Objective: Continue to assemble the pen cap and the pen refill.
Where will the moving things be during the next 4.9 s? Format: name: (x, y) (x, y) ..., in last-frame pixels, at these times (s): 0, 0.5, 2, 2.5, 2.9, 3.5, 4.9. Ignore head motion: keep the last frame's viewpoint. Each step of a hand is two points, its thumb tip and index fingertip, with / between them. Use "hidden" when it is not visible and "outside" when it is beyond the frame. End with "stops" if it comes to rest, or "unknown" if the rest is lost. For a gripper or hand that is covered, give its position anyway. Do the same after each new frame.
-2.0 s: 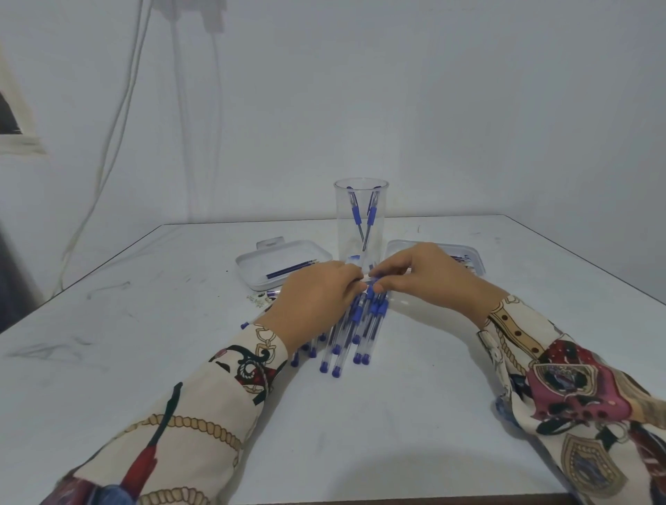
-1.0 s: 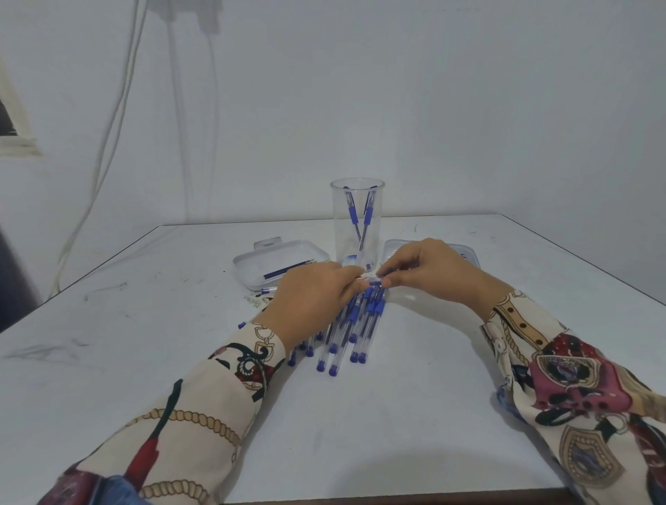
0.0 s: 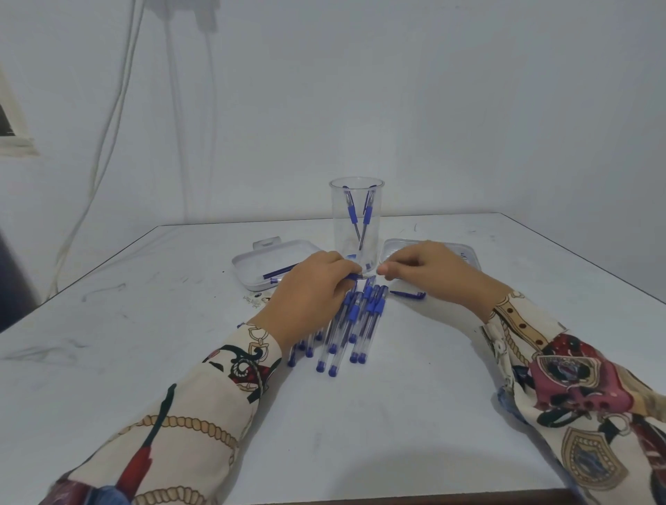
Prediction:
clear pen with blue grip: (353, 276) (355, 278) (354, 277) (351, 276) (347, 275) (347, 276) (332, 267)
small metal pen tip: (364, 277) (367, 279) (366, 276) (373, 273) (398, 282) (396, 297) (398, 299)
left hand: (351, 274)/(360, 264) (354, 275)/(362, 269) (351, 273)/(358, 267) (350, 270)/(357, 261) (345, 270)/(352, 263) (346, 270)/(353, 262) (331, 264)/(338, 258)
right hand: (374, 264)/(378, 277) (362, 285)/(362, 277) (366, 267)/(362, 273) (376, 275)/(371, 268) (401, 289)/(392, 285) (394, 303)/(391, 293) (396, 266)/(391, 265)

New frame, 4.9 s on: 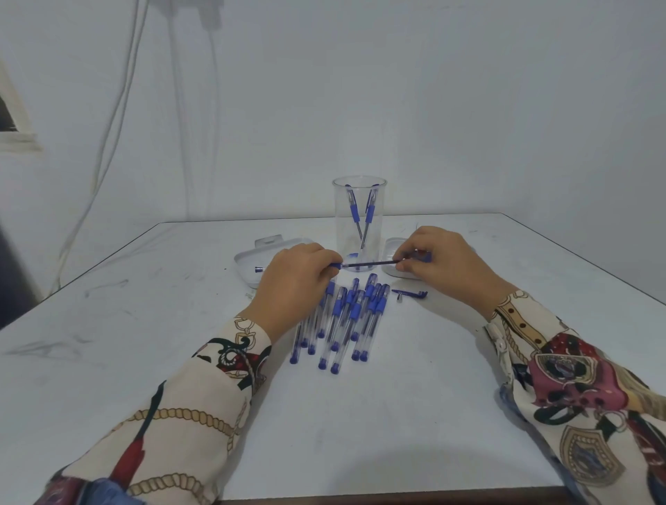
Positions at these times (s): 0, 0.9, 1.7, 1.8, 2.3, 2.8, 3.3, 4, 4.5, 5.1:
clear pen with blue grip: (334, 266) (283, 248) (273, 242) (278, 243) (341, 252) (348, 259) (347, 260) (340, 258) (340, 258) (345, 265)
blue ink pen refill: (373, 263) (318, 242) (287, 263) (287, 263) hidden hidden hidden hidden hidden hidden
blue ink pen refill: hidden hidden hidden hidden hidden hidden hidden (391, 250) (380, 256) (360, 265)
left hand: (334, 262)/(340, 256) (285, 242)/(294, 240) (271, 234)/(280, 233) (277, 236)/(286, 235) (337, 246)/(344, 243) (341, 253)/(349, 251) (342, 254)/(350, 249) (337, 253)/(341, 247) (337, 253)/(340, 246) (344, 260)/(348, 254)
right hand: (398, 265)/(393, 263) (353, 229)/(342, 234) (319, 240)/(309, 240) (320, 237)/(310, 238) (391, 254)/(383, 253) (426, 265)/(419, 270) (430, 263)/(428, 265) (400, 243)/(395, 247) (386, 250)/(383, 254) (364, 259)/(359, 257)

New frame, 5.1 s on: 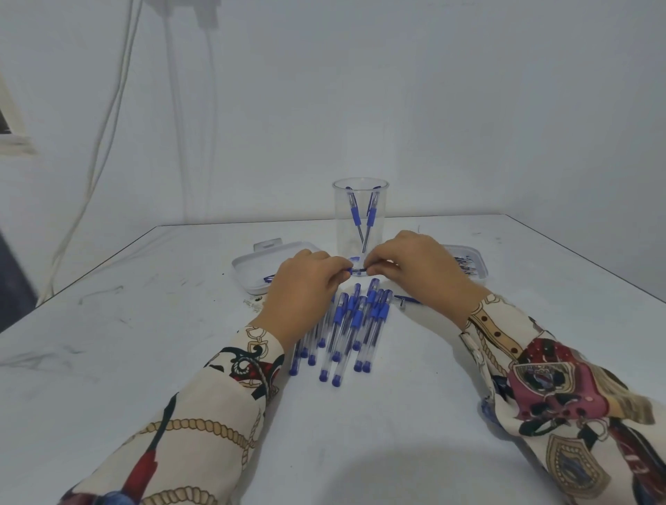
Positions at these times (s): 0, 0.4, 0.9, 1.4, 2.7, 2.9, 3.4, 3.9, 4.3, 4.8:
small metal pen tip: (403, 305) (403, 305) (403, 305) (403, 305) (367, 272) stops
right hand: (366, 264)/(361, 263) (386, 263)/(370, 245) (372, 265)/(362, 252) (382, 277)/(386, 279) (369, 272)/(366, 266) (368, 271)/(364, 268) (369, 242)/(363, 271) (368, 251)/(366, 277) (365, 254)/(365, 276) (365, 263)/(364, 279)

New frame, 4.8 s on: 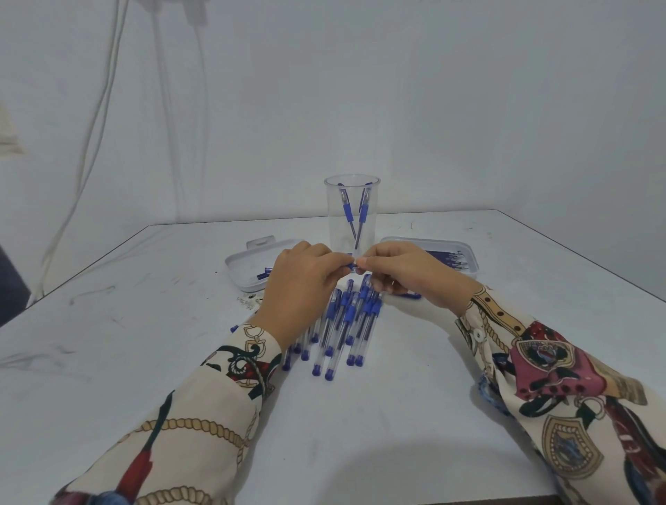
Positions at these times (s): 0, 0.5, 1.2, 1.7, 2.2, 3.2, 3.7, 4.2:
clear pen cap with blue clip: (408, 296) (405, 293) (368, 271) stops
left hand: (346, 265)/(350, 256) (344, 263)/(348, 253) (344, 264)/(349, 255) (344, 264)/(349, 254) (345, 264)/(350, 254) (360, 271)/(358, 251) (360, 269)/(360, 267) (361, 269)/(357, 273)
right hand: (357, 258)/(356, 275) (404, 287)/(401, 287) (370, 272)/(372, 267) (370, 270)/(371, 266) (367, 270)/(368, 266) (369, 278)/(367, 272) stops

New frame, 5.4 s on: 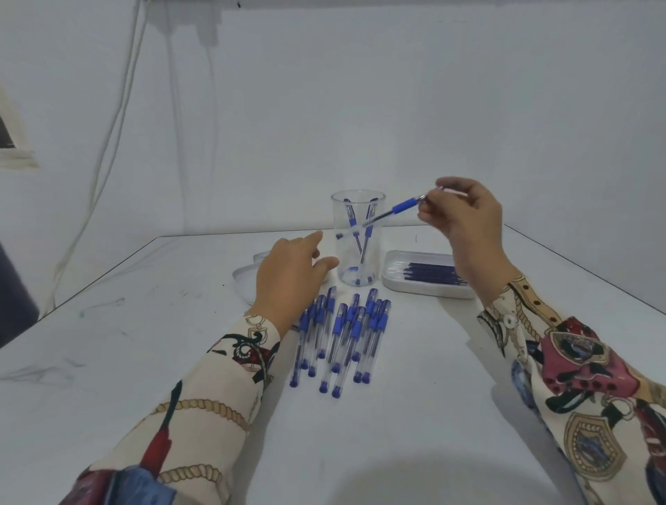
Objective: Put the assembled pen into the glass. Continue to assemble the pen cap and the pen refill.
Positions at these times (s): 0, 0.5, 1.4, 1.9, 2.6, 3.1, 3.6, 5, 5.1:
clear pen with blue grip: (391, 212) (372, 201) (366, 239) stops
clear pen cap with blue clip: (431, 194) (395, 176) (374, 211) stops
clear pen with blue grip: (377, 342) (377, 342) (377, 342) (377, 341) (379, 341) (392, 332) (366, 296) (353, 301) (353, 301)
clear pen cap with blue clip: (386, 308) (386, 308) (386, 308) (386, 308) (390, 308) (404, 293) (406, 286) (372, 294) (372, 294)
left hand: (335, 251)/(321, 227) (370, 238)/(337, 222) (356, 276)/(345, 252) (354, 302)/(355, 282) (352, 300)/(352, 280) (354, 293)/(355, 280) (368, 273)/(364, 289) (370, 291)/(363, 294) (371, 291)/(363, 294)
right hand: (430, 196)/(435, 186) (400, 170)/(402, 160) (385, 229)/(381, 238) (389, 317)/(380, 314) (388, 315)/(378, 311) (404, 301)/(394, 302) (390, 293)/(382, 290) (371, 297)/(370, 294) (370, 297)/(370, 294)

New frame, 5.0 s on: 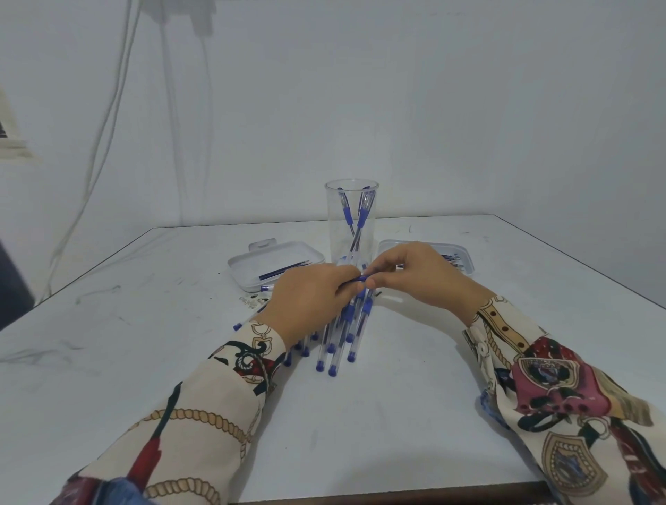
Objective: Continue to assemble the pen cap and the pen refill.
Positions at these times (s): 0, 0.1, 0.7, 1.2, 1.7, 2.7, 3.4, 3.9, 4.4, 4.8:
clear pen cap with blue clip: (364, 278) (364, 278) (365, 278) (395, 280) (394, 288) hidden hidden hidden hidden hidden
left hand: (362, 275)/(356, 279) (364, 275)/(356, 278) (367, 280)/(357, 275) (355, 273)/(351, 262) (350, 276)/(354, 269) (354, 277)/(359, 271) stops
right hand: (363, 281)/(362, 278) (362, 281)/(362, 278) (366, 280)/(365, 278) (404, 283)/(404, 285) (400, 286)/(401, 292) (359, 278)/(359, 284) (359, 278)/(361, 285) (359, 275)/(361, 284) (358, 283)/(360, 281) (359, 277)/(361, 283)

